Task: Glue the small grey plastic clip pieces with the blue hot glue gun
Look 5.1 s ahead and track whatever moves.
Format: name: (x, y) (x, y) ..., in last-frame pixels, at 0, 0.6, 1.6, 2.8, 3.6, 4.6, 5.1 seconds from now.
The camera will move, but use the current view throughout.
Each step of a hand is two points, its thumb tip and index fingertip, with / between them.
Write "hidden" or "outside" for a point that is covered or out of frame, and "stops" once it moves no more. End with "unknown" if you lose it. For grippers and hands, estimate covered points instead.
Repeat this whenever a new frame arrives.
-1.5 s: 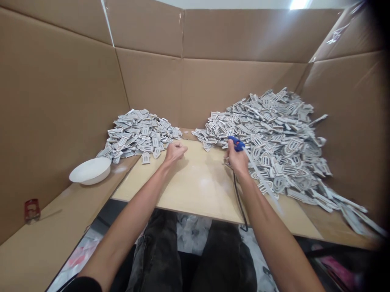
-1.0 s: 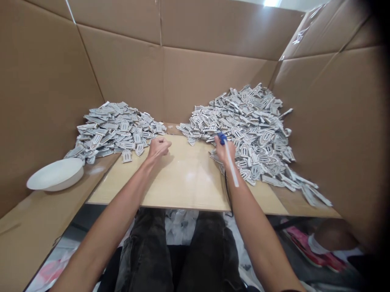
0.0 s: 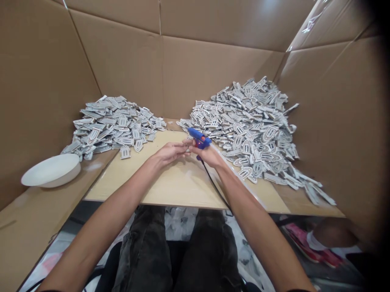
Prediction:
blue hot glue gun: (199, 138) (192, 148) (191, 150) (195, 146) (203, 135) stops
small grey plastic clip: (188, 149) (179, 138) (179, 138) (170, 137) (190, 145) (185, 140) (188, 144)
left hand: (190, 148)/(190, 147) (182, 143)/(180, 145) (178, 145)/(179, 145) (172, 142)/(171, 141) (192, 150)/(192, 148) (188, 145)/(185, 142) (192, 152)/(193, 144)
right hand: (188, 146)/(193, 146) (193, 160)/(191, 157) (192, 161)/(191, 156) (191, 161)/(194, 158) (192, 144)/(197, 141) (194, 144)/(198, 143) (194, 141)/(198, 140)

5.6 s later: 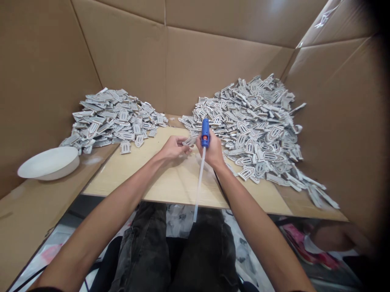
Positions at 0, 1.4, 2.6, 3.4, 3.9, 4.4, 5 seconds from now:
blue hot glue gun: (205, 133) (205, 134) (197, 139) (200, 134) (196, 138) stops
small grey plastic clip: (190, 141) (189, 140) (182, 135) (179, 134) (180, 140) stops
left hand: (194, 149)/(195, 145) (198, 139)/(194, 142) (186, 141)/(187, 133) (182, 139)/(178, 134) (181, 133)/(179, 138) (181, 134)/(180, 140) (181, 137)/(180, 143)
right hand: (197, 139)/(201, 138) (189, 139)/(196, 138) (188, 138)/(193, 151) (192, 134)/(198, 143) (189, 137)/(193, 149) (188, 139)/(196, 154) (187, 140)/(195, 147)

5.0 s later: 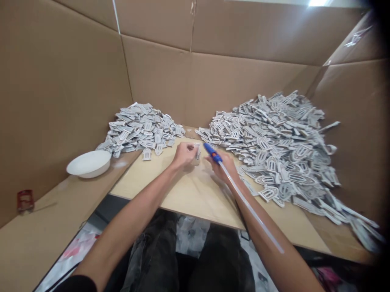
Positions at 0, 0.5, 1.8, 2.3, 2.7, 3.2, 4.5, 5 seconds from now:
blue hot glue gun: (213, 153) (227, 146) (224, 148) (213, 161) (224, 149) (222, 148) (223, 147) (220, 149)
small grey plastic clip: hidden hidden (203, 158) (193, 148) (199, 153) (194, 149) (204, 156) (205, 156)
left hand: (198, 148)/(197, 154) (167, 130)/(164, 130) (211, 166)/(208, 159) (198, 151)/(192, 149) (205, 155)/(201, 152) (206, 156)/(199, 153) (211, 166)/(209, 159) (206, 168)/(213, 157)
right hand: (206, 153)/(213, 160) (219, 143)/(221, 156) (212, 156)/(215, 156) (214, 172)/(215, 171) (210, 153)/(218, 157) (208, 152)/(217, 157) (210, 151)/(214, 153) (209, 152)/(213, 153)

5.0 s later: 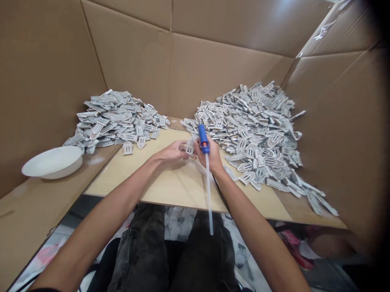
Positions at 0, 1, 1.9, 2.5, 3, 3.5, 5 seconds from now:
blue hot glue gun: (204, 139) (199, 141) (196, 143) (200, 139) (198, 142) (197, 143) (210, 137)
small grey plastic clip: (190, 147) (181, 141) (179, 138) (177, 139) (179, 144) stops
left hand: (191, 158)/(198, 147) (187, 141)/(186, 138) (187, 145)/(186, 137) (184, 145)/(179, 139) (181, 137)/(179, 142) (182, 139)/(180, 143) (182, 141)/(179, 143)
right hand: (193, 142)/(197, 143) (190, 142)/(193, 149) (188, 145)/(197, 155) (191, 140)/(198, 147) (192, 141)/(194, 154) (189, 143)/(195, 157) (227, 122)/(205, 141)

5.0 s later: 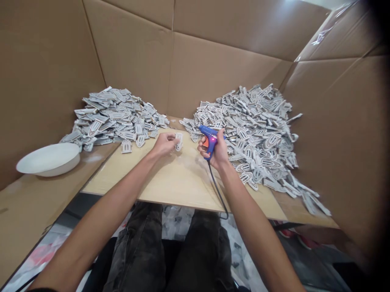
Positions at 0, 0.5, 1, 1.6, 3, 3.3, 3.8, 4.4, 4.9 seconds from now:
blue hot glue gun: (210, 137) (210, 137) (210, 137) (210, 137) (209, 139) (209, 139) (221, 137) (219, 144) (222, 143)
right hand: (226, 123)/(204, 141) (228, 123)/(204, 141) (226, 123)/(205, 141) (225, 123)/(205, 141) (209, 128)/(204, 141) (209, 128)/(204, 141) (212, 139)/(213, 143) (215, 153)/(221, 148) (218, 151)/(226, 146)

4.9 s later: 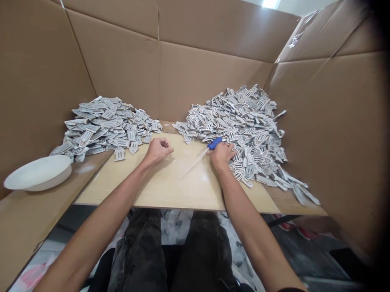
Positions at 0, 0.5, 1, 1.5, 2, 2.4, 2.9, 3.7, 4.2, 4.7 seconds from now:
blue hot glue gun: (214, 144) (221, 141) (226, 134) (196, 142) (193, 150) (196, 141) (194, 141) (201, 139) (200, 138) (197, 138)
left hand: (171, 150)/(170, 149) (171, 149)/(168, 149) (178, 151)/(175, 149) (183, 149)/(181, 151) (179, 153)/(177, 146) (185, 155)/(182, 146) (186, 155)/(185, 146) (187, 149)/(179, 149) (185, 151)/(185, 146) (189, 156)/(189, 149)
right hand: (212, 152)/(218, 146) (222, 148)/(224, 143) (214, 141)/(219, 137) (185, 155)/(188, 147) (194, 161)/(194, 157) (188, 151)/(190, 150) (184, 149)/(190, 147) (183, 146)/(192, 142) (188, 140)/(190, 143) (181, 144)/(187, 143)

